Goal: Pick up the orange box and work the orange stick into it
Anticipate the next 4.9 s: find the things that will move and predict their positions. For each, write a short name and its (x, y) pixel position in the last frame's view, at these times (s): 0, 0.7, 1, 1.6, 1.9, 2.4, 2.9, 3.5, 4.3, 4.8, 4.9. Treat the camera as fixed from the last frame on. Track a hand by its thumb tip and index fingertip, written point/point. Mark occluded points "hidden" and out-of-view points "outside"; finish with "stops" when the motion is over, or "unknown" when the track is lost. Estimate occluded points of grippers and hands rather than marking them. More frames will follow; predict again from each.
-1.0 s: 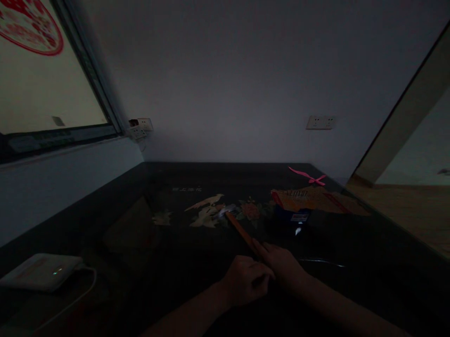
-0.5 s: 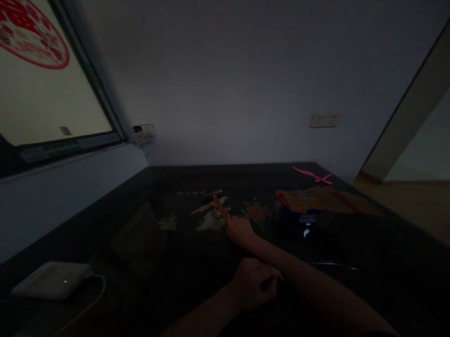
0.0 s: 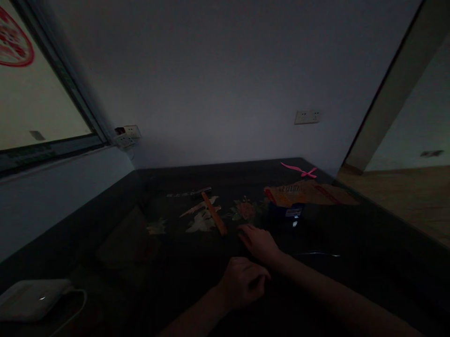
orange-brown cardboard piece with red stripes: (308, 195) (308, 195) (310, 193) (279, 195) (220, 207) (217, 233) (234, 242) stops
small blue box with white label: (288, 213) (288, 213) (290, 211) (261, 219) (207, 236) (198, 266) (218, 269) stops
left hand: (261, 278)/(270, 282) (297, 212)/(291, 177) (294, 210)/(289, 177) (260, 217)/(250, 185) (200, 234)/(192, 201) (191, 265)/(188, 221) (201, 237)/(201, 221) (206, 231)/(207, 235) (168, 247)/(165, 251) (163, 247)/(161, 250) (161, 246)/(160, 249)
right hand: (242, 236)/(239, 229) (272, 275)/(268, 273) (272, 272)/(267, 270) (274, 270)/(268, 273) (273, 268)/(266, 271) (241, 257)/(233, 250) (219, 260)/(219, 225) stops

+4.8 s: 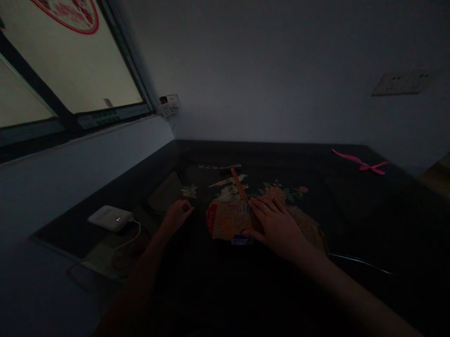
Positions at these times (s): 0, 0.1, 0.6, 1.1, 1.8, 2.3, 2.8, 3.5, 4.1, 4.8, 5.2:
left hand: (193, 208)/(192, 210) (192, 207)/(191, 209) (235, 210)/(237, 203) (241, 201)/(240, 202) (181, 213)/(183, 212) (185, 222)/(191, 218) (200, 203)/(207, 201) (248, 205)/(249, 205) (189, 210)/(191, 211) (188, 218)/(197, 215) (213, 201)/(217, 199)

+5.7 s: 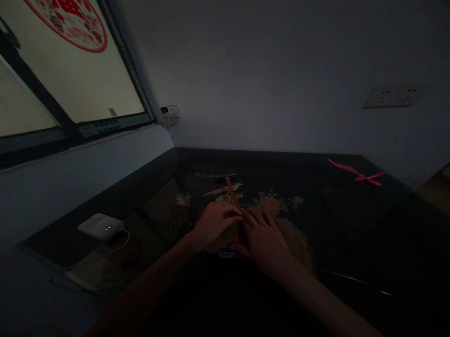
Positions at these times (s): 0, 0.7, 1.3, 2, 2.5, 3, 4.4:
orange-brown cardboard piece with red stripes: (245, 235) (245, 235) (245, 236) (244, 234) (245, 231) (245, 199) hidden
small blue box with white label: (228, 254) (228, 254) (228, 254) (228, 254) (228, 254) (224, 224) hidden
left hand: (241, 219)/(242, 219) (202, 186)/(201, 185) (170, 230)/(178, 228) (188, 223)/(191, 212) (234, 259)/(245, 207) (222, 227)/(233, 185) unknown
right hand: (230, 243)/(236, 218) (229, 242)/(237, 215) (229, 243)/(238, 215) (229, 241)/(236, 213) (240, 237)/(238, 219) (227, 322)/(226, 299) (232, 290)/(234, 271)

